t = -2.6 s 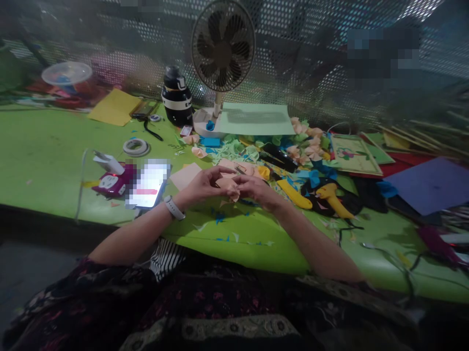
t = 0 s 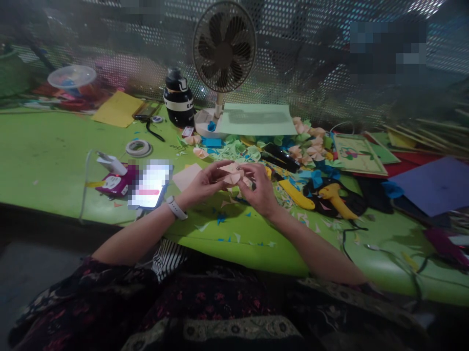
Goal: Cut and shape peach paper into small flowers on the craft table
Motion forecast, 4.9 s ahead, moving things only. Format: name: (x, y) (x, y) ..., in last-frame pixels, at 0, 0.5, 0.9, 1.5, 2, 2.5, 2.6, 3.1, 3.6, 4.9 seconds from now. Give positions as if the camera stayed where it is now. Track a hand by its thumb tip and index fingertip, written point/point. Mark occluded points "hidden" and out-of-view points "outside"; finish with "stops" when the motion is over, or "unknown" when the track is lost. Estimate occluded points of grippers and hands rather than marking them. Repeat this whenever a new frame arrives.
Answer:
left hand: (231, 182)/(234, 163) (230, 179)/(234, 160) (230, 181)/(234, 161) (228, 177)/(230, 161) (224, 178)/(230, 175) (220, 164)/(224, 156) (220, 164)/(224, 158) (221, 166)/(224, 162) (225, 175)/(227, 168) (225, 195)/(244, 176)
right hand: (238, 181)/(237, 168) (240, 180)/(234, 176) (239, 182)/(231, 177) (233, 186)/(229, 172) (233, 178)/(237, 178) (238, 174)/(241, 174) (238, 175)/(241, 175) (238, 176)/(241, 176) (238, 175)/(240, 176) (235, 180)/(240, 180)

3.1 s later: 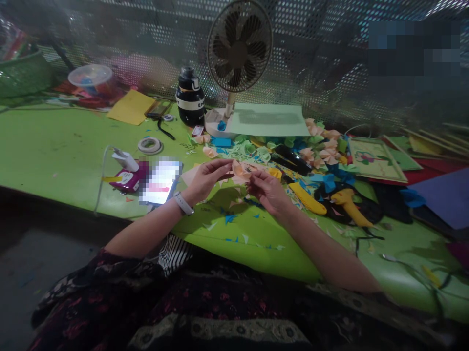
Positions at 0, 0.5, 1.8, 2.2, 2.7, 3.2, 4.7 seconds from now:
peach paper flower: (241, 173) (240, 176) (247, 182) (245, 181) (240, 178) (241, 180) (240, 183)
left hand: (231, 166)/(234, 162) (235, 175)/(237, 169) (234, 196)/(254, 177) (233, 189)/(248, 170) (237, 181)/(242, 177) (237, 182)/(242, 180) (234, 185)/(236, 183)
right hand: (248, 176)/(251, 177) (248, 176)/(250, 177) (245, 181)/(249, 181) (244, 182)/(246, 182) (256, 174)/(250, 179) (250, 181)/(248, 182) (246, 185)/(240, 182)

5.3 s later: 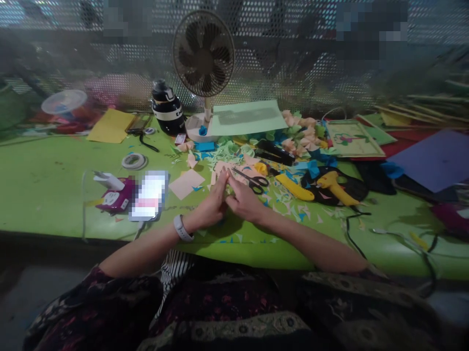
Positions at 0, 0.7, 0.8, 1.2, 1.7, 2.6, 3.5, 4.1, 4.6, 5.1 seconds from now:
peach paper flower: (227, 178) (224, 178) (224, 176) (225, 174) (223, 174) (197, 158) (188, 147) stops
narrow peach paper strip: (213, 177) hidden hidden hidden hidden (213, 178) (224, 186) (233, 192) (226, 184) (222, 180)
left hand: (226, 202)/(229, 170) (227, 182)/(230, 177) (225, 180)/(227, 178) (224, 179)/(222, 181) (217, 176)/(216, 176) (197, 159)/(199, 162) (209, 171)/(208, 171) (233, 197)/(231, 198) (225, 180)/(223, 181) (221, 176)/(220, 177)
right hand: (227, 195)/(221, 170) (234, 180)/(227, 177) (234, 180)/(228, 180) (231, 181)/(229, 183) (234, 176)/(231, 176) (219, 183)/(218, 183) (243, 169)/(244, 171) (239, 185)/(235, 186) (263, 186)/(265, 184) (261, 190)/(262, 186)

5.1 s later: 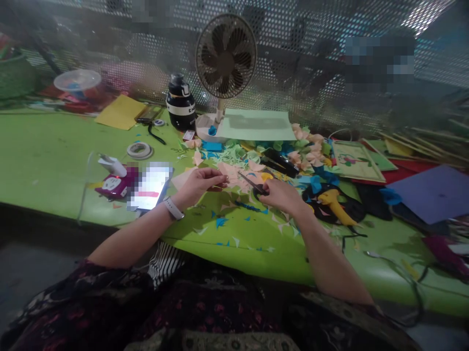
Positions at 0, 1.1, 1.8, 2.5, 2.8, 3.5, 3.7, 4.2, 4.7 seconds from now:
black-handled scissors: (254, 185) (258, 179) (256, 184) (255, 186) (252, 183) (245, 183) (245, 183) (248, 185) (239, 193)
narrow peach paper strip: (227, 181) (230, 183) (233, 188) (236, 186) (234, 179) (236, 185) (235, 187) (227, 176) (222, 170)
left hand: (226, 177)/(225, 178) (225, 185)/(231, 185) (225, 187)/(231, 186) (233, 187)/(236, 182) (228, 178)/(227, 165) (233, 184)/(233, 177) (234, 187)/(233, 187) (228, 176)/(226, 176) (221, 167)/(218, 168)
right hand: (262, 197)/(264, 194) (246, 185)/(252, 169) (239, 199)/(243, 183) (238, 202)/(240, 185) (236, 199)/(241, 181) (236, 195)/(246, 177) (237, 198)/(245, 178) (238, 196)/(245, 183) (233, 208)/(237, 195)

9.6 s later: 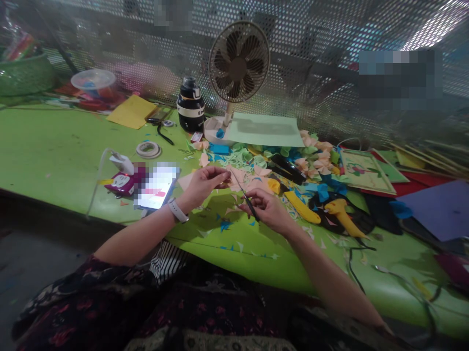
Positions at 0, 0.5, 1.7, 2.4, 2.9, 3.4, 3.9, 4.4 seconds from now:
black-handled scissors: (246, 197) (246, 197) (246, 198) (245, 198) (243, 205) (250, 195) (259, 194) (255, 189)
narrow peach paper strip: (232, 175) (232, 176) (230, 176) (231, 176) (229, 187) (227, 191) (226, 196) (230, 199)
left hand: (231, 174)/(229, 177) (232, 176)/(229, 178) (229, 174)/(228, 176) (227, 171)/(228, 173) (219, 168)/(235, 178) unknown
right hand: (237, 210)/(242, 202) (236, 209)/(242, 202) (236, 209)/(241, 203) (236, 209)/(241, 204) (232, 212)/(238, 209) (243, 202)/(245, 201) (258, 202)/(260, 197) (236, 205)/(233, 201)

